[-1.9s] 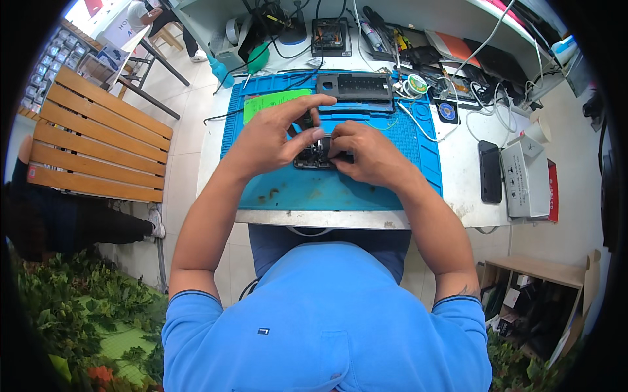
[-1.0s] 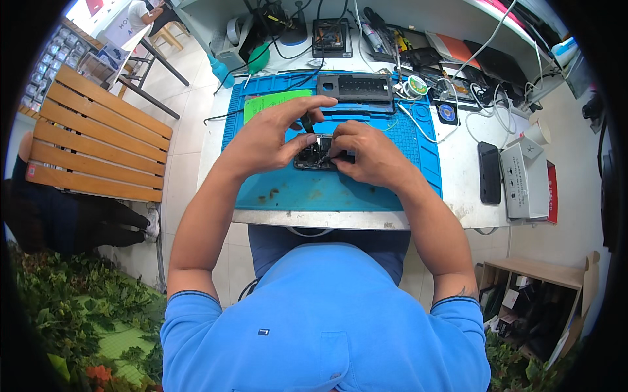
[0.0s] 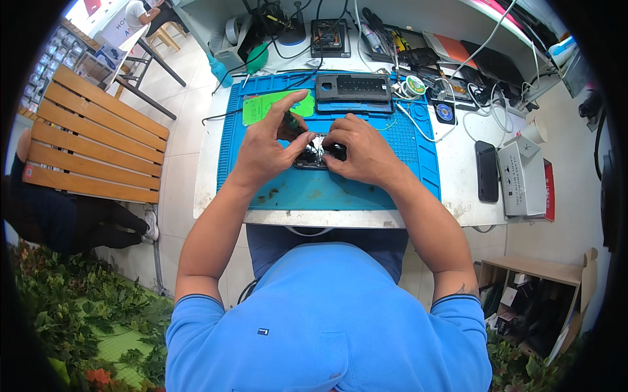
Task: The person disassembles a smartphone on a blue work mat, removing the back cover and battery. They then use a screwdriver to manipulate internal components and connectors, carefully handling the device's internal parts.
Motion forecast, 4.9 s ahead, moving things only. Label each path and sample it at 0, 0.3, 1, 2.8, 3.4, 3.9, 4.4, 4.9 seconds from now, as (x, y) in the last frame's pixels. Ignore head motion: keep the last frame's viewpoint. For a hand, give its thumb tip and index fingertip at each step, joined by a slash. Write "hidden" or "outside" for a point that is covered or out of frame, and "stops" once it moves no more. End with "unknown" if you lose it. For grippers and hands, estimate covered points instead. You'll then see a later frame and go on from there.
opened smartphone body: (332, 153) (332, 153) (335, 152) (313, 156) (330, 151) stops
black and green screwdriver: (295, 125) (293, 124) (299, 126) (293, 126) (300, 123) (282, 115) stops
left hand: (312, 139)/(304, 91) (311, 138)/(303, 90) (312, 141)/(315, 96) (308, 138)/(318, 95) (310, 141)/(321, 96) (303, 129)/(287, 81) (300, 129)/(289, 85) (302, 130)/(296, 88)
right hand: (329, 158)/(330, 147) (329, 159)/(330, 147) (365, 175)/(362, 136) (309, 154)/(314, 144) (328, 157)/(325, 147) (319, 155)/(320, 147) (353, 94)/(352, 89) (328, 146)/(327, 126)

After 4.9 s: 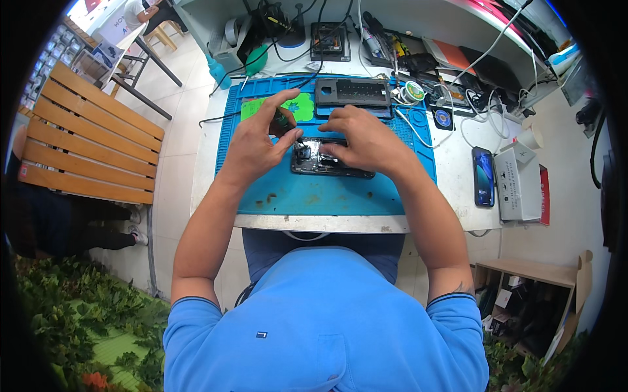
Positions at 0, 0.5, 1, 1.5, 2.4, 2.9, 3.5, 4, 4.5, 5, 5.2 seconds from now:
opened smartphone body: (331, 159) (330, 156) (330, 157) (330, 157) (330, 158) (329, 159) (329, 157) (334, 159) (334, 162) (316, 163) (315, 163)
black and green screwdriver: (284, 121) (298, 123) (300, 121) (302, 119) (297, 121) (292, 120) (281, 117) (269, 136) (266, 154) (262, 173) (262, 173)
left hand: (301, 135)/(296, 92) (312, 141)/(323, 102) (302, 143)/(326, 96) (297, 143)/(325, 92) (306, 131)/(317, 92) (305, 138)/(305, 86) (301, 131)/(284, 82) (278, 156)/(278, 105) (316, 152)/(292, 149) (316, 146)/(306, 149) (318, 147)/(313, 146)
right hand: (327, 151)/(326, 131) (328, 174)/(324, 144) (327, 173)/(324, 145) (329, 172)/(324, 143) (327, 161)/(324, 142) (326, 146)/(322, 138) (326, 163)/(325, 140) (327, 157)/(333, 138) (320, 130)/(325, 146) (329, 157)/(316, 157) (336, 151)/(319, 150)

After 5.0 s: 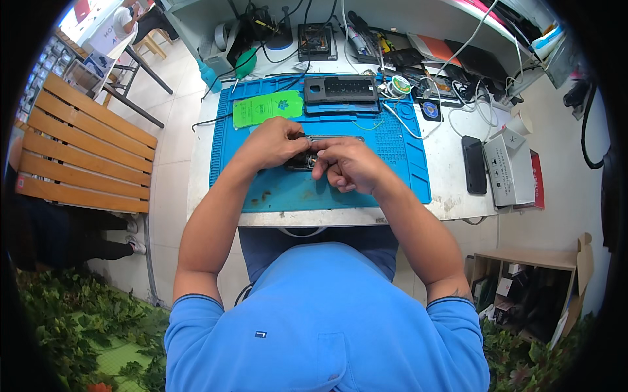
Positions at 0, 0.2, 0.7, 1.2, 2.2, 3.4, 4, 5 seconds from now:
black and green screwdriver: (257, 172) (257, 172) (257, 172) (257, 172) (269, 132) (280, 136) (279, 135) (274, 138)
left hand: (308, 143)/(298, 147) (310, 144)/(305, 143) (298, 143)/(305, 134) (298, 144)/(304, 132) (283, 144)/(268, 105) (289, 150)/(299, 117) (292, 150)/(301, 113) (289, 151)/(295, 109)
right hand: (321, 152)/(308, 154) (327, 146)/(311, 147) (323, 131)/(316, 148) (302, 145)/(311, 150) (311, 141)/(311, 149) (314, 139)/(311, 148) (314, 138)/(312, 148) (305, 146)/(306, 150)

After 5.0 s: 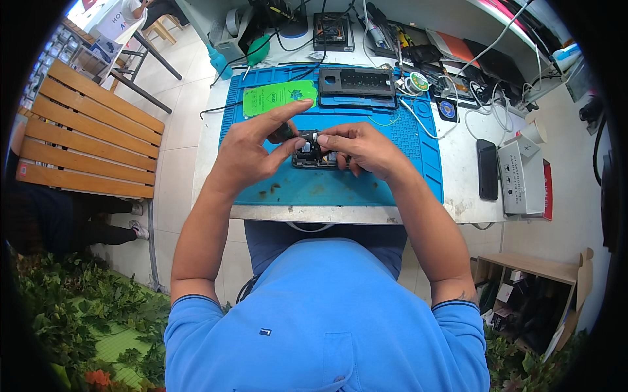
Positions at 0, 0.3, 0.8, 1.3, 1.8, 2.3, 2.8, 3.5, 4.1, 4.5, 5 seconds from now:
black and green screwdriver: (286, 130) (284, 130) (278, 129) (277, 132) (259, 127) (245, 129) (269, 138) (262, 143) stops
black motherboard cover with flap: (313, 148) (311, 147) (311, 147) (309, 147) (303, 142) (303, 139) (303, 141) (294, 110) (347, 80) stops
left hand: (301, 144)/(310, 101) (298, 143)/(307, 98) (295, 144)/(297, 100) (293, 147)/(293, 95) (274, 130)/(248, 87) (255, 127)/(240, 116) (298, 170)/(287, 120) (291, 141)/(295, 95) (330, 96)/(336, 59) (301, 95)/(291, 74) (263, 129)/(262, 115)
right hand: (317, 139)/(318, 143) (314, 142)/(316, 141) (312, 176)/(319, 127) (316, 169)/(317, 131) (308, 166)/(309, 127) (306, 160)/(310, 123) (311, 160)/(309, 121) (330, 167)/(321, 104) (340, 168)/(334, 129) (333, 156)/(326, 135) (325, 143)/(323, 140)

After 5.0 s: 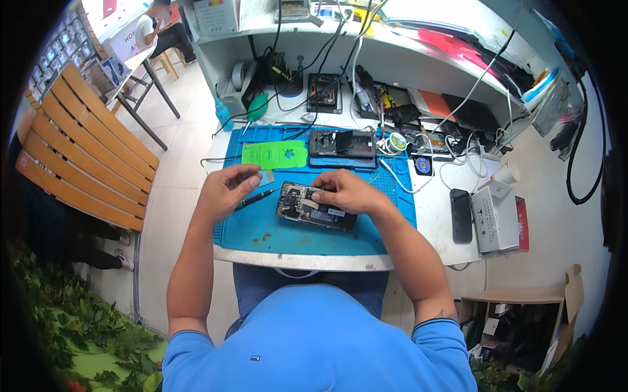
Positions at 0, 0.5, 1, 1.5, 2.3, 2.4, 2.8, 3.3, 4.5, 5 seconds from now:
black motherboard cover with flap: (335, 142) (335, 142) (323, 144) (340, 134) (332, 157) (332, 157) (330, 159) (331, 162) stops
left hand: (259, 183)/(257, 170) (268, 174)/(265, 159) (261, 172)/(257, 160) (263, 173)/(260, 161) (319, 148)/(317, 143) (319, 148)/(317, 143) (314, 147)/(311, 143) (314, 151)/(312, 148) (318, 157)/(309, 153) (317, 160)/(307, 156)
right hand: (312, 198)/(310, 196) (324, 180)/(325, 167) (335, 158)/(333, 147) (356, 124)/(336, 125) (347, 144)/(325, 139) (346, 144)/(324, 140) (343, 144)/(323, 142) (343, 145)/(324, 147) (340, 144)/(322, 150) (339, 144)/(319, 149)

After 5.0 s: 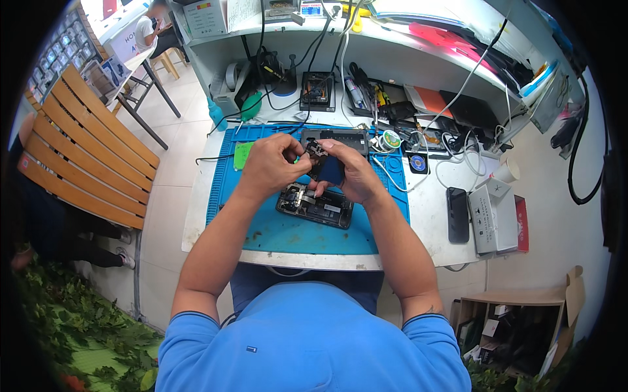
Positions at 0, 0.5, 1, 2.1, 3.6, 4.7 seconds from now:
light blue squeeze bottle: (217, 115) (217, 115) (217, 115) (217, 115) (273, 148) (272, 145)
left hand: (307, 158)/(298, 154) (310, 156)/(303, 151) (294, 136)/(303, 142) (298, 139)/(305, 146) (260, 156)/(271, 136) (258, 152)/(272, 133)
right hand: (329, 141)/(310, 147) (326, 145)/(305, 137) (320, 151)/(304, 136) (324, 147)/(306, 135) (338, 138)/(306, 150) (335, 139)/(305, 152)

